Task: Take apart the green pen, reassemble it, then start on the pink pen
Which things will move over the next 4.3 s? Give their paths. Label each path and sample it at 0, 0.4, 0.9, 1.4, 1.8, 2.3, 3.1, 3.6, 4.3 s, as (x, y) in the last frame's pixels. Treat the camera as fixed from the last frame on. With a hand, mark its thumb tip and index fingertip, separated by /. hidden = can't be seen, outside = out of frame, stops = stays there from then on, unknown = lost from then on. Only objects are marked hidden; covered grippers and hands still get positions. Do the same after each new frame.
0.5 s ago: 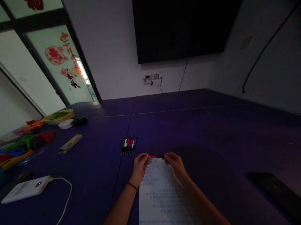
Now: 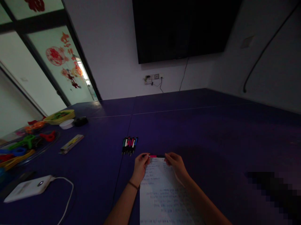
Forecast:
pink pen barrel: (152, 156) (152, 156) (151, 155) (147, 154) (143, 152) (147, 153) (159, 144) (157, 144) (159, 146)
black pen grip with refill: (161, 156) (161, 156) (161, 155) (162, 157) (159, 158) (165, 152) (170, 149) stops
left hand: (149, 156)/(148, 155) (149, 156)/(148, 155) (148, 155)/(147, 154) (147, 155)/(145, 154) (142, 152)/(141, 152) (146, 151)/(146, 152) (160, 143)/(160, 145) (160, 146)/(158, 146) (162, 147)/(160, 146)
right hand: (165, 154)/(166, 160) (165, 153)/(165, 160) (164, 156)/(163, 155) (161, 160)/(160, 157) (161, 161)/(160, 160) (165, 156)/(164, 154) (169, 150)/(168, 150) stops

